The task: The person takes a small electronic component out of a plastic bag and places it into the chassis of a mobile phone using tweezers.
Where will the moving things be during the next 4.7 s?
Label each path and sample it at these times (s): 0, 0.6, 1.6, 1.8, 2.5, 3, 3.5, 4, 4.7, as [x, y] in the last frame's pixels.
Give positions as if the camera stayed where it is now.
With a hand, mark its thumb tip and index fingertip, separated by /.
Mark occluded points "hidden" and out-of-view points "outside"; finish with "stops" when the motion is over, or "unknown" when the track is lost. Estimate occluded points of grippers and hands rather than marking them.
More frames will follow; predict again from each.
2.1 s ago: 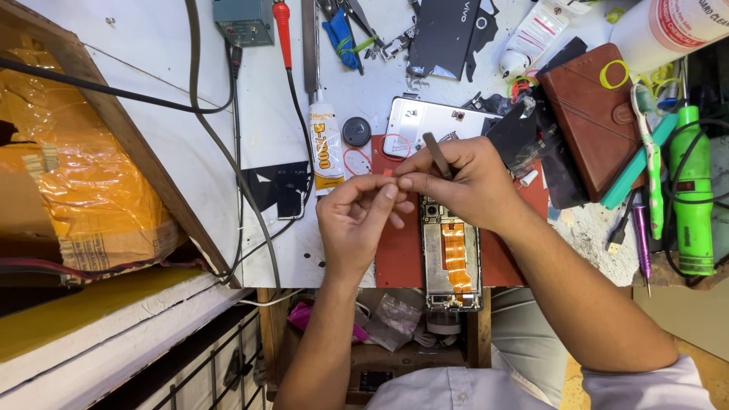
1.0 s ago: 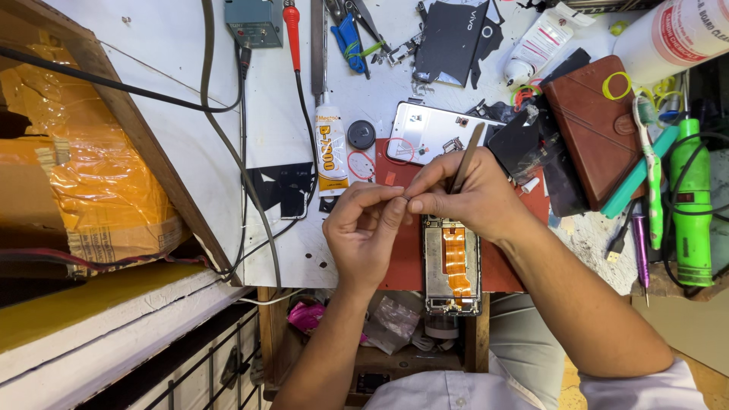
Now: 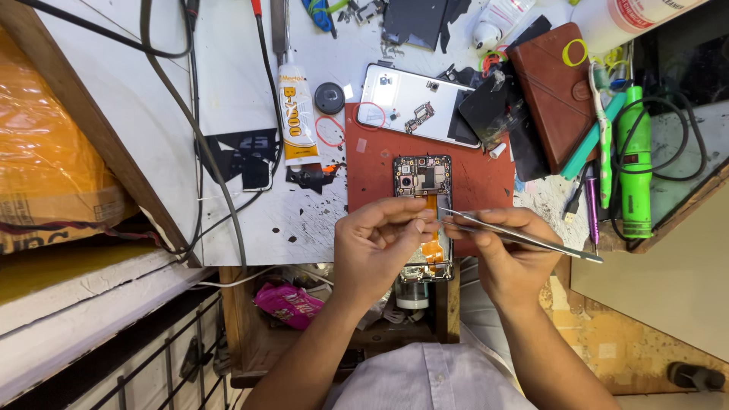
metal tweezers: [519, 237] [517, 259] [486, 266] [487, 261] [486, 252] [458, 253] stops
left hand: [417, 225]/[421, 204] [422, 231]/[429, 216] [415, 235]/[422, 222] [413, 228]/[418, 215] [416, 228]/[422, 214] [413, 229]/[403, 199] [424, 236]/[416, 212] [436, 236]/[418, 203] [411, 221]/[409, 215]
right hand: [480, 235]/[485, 219] [466, 242]/[480, 232] [443, 255]/[451, 240] [450, 255]/[450, 238] [469, 254]/[476, 251] [465, 261]/[468, 242] [453, 257]/[452, 233] [452, 256]/[457, 234] [467, 256]/[451, 246]

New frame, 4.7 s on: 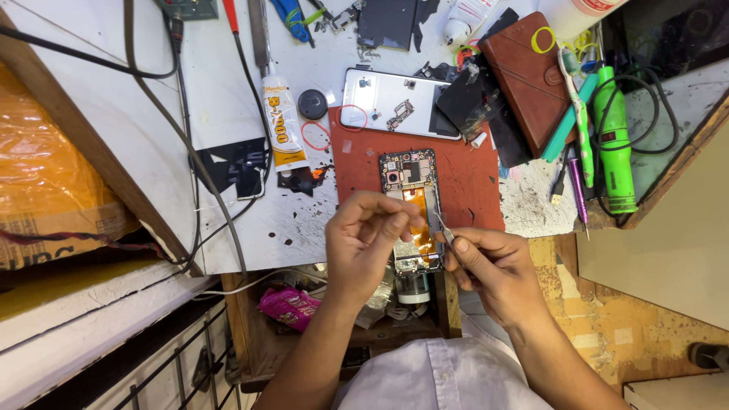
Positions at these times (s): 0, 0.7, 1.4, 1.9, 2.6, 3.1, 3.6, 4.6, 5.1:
metal tweezers: [453, 244] [446, 242] [467, 229] [513, 228] [526, 225] [506, 212] [506, 175] [474, 152] [478, 151]
tiny square phone component: [410, 83] [410, 83] [410, 83] [410, 83] [427, 113] [422, 121] [424, 117] [420, 105] [422, 107]
left hand: [399, 216]/[397, 210] [417, 230]/[420, 228] [367, 201]/[370, 191] [360, 139]/[353, 133] [423, 125]/[425, 110] [422, 127]/[422, 119] [415, 125]/[417, 121] [414, 121]/[415, 110] [415, 123]/[416, 112]
right hand: [460, 247]/[444, 239] [443, 253]/[442, 238] [466, 241]/[463, 221] [516, 228]/[513, 210] [528, 226]/[525, 206] [514, 209]/[505, 191] [488, 157]/[478, 154] [453, 142]/[459, 135] [455, 141]/[460, 135]

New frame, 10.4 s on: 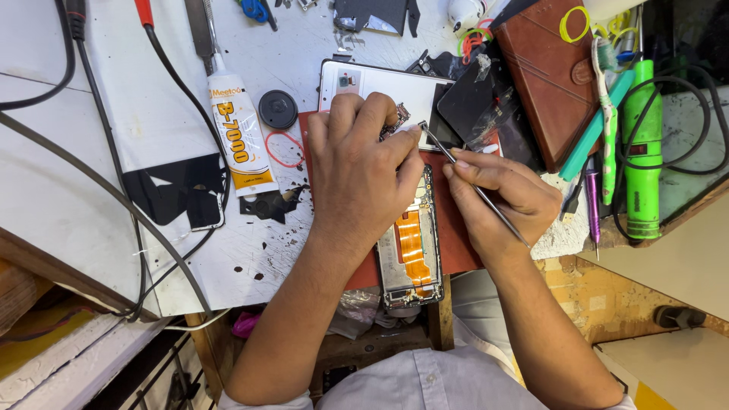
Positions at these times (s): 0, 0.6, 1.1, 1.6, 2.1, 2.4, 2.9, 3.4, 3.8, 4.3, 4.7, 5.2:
metal tweezers: [475, 187] [493, 175] [483, 185] [486, 183] [485, 185] [486, 184] [486, 185] [487, 184] [513, 169] [508, 176] [515, 173] [499, 176]
left hand: [416, 147]/[416, 136] [419, 144]/[416, 136] [418, 148]/[416, 135] [417, 145]/[416, 135] [418, 148]/[418, 134] [418, 149]/[418, 133] [418, 149]/[417, 133] [419, 149]/[418, 133] [414, 142]/[412, 136] [417, 139]/[413, 135] [434, 132]/[423, 119] [418, 141]/[419, 130]
right hand: [453, 169]/[461, 166] [477, 164]/[490, 155] [465, 168]/[474, 168] [467, 168]/[474, 170] [464, 166]/[470, 167] [462, 167]/[470, 169] [464, 166]/[471, 170] [465, 165]/[471, 167] [492, 159]/[500, 150] [481, 162]/[487, 155] [495, 158]/[500, 154] [474, 162]/[480, 155]

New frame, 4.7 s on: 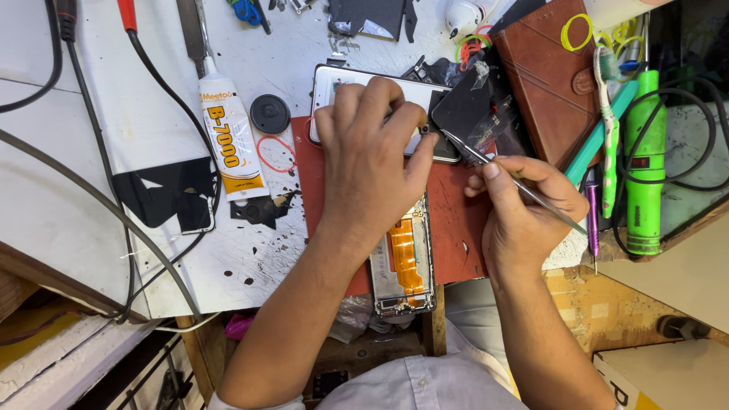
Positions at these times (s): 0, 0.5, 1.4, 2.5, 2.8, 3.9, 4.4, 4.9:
metal tweezers: [513, 181] [496, 184] [501, 185] [509, 183] [514, 181] [496, 188] stops
left hand: [431, 139]/[420, 126] [414, 148]/[415, 137] [417, 151]/[416, 145] [415, 148]/[414, 142] [414, 153]/[408, 141] [420, 152]/[410, 145] stops
right hand: [492, 166]/[497, 161] [471, 170]/[477, 163] [474, 170]/[480, 163] [475, 171]/[481, 166] [489, 168]/[499, 162] [466, 175]/[474, 166] stops

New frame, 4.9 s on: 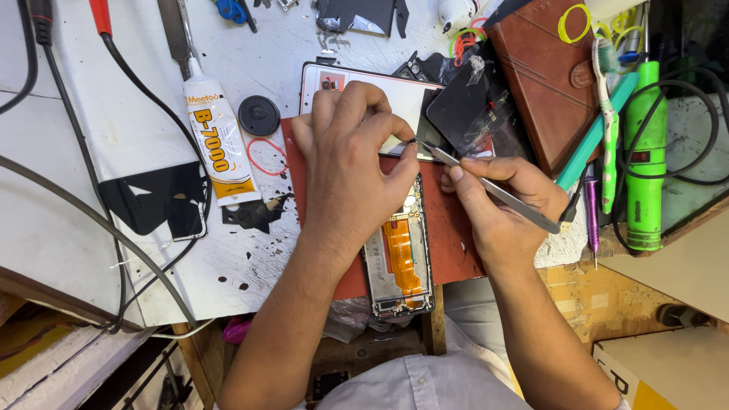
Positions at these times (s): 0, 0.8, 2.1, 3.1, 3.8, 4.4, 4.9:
tiny square phone component: [415, 139] [419, 136] [408, 118] [412, 111] stops
left hand: [412, 152]/[403, 145] [408, 153]/[401, 136] [412, 136]/[395, 124] [418, 127]/[401, 107] [411, 127]/[402, 112] [411, 129]/[401, 106] [410, 126]/[401, 113]

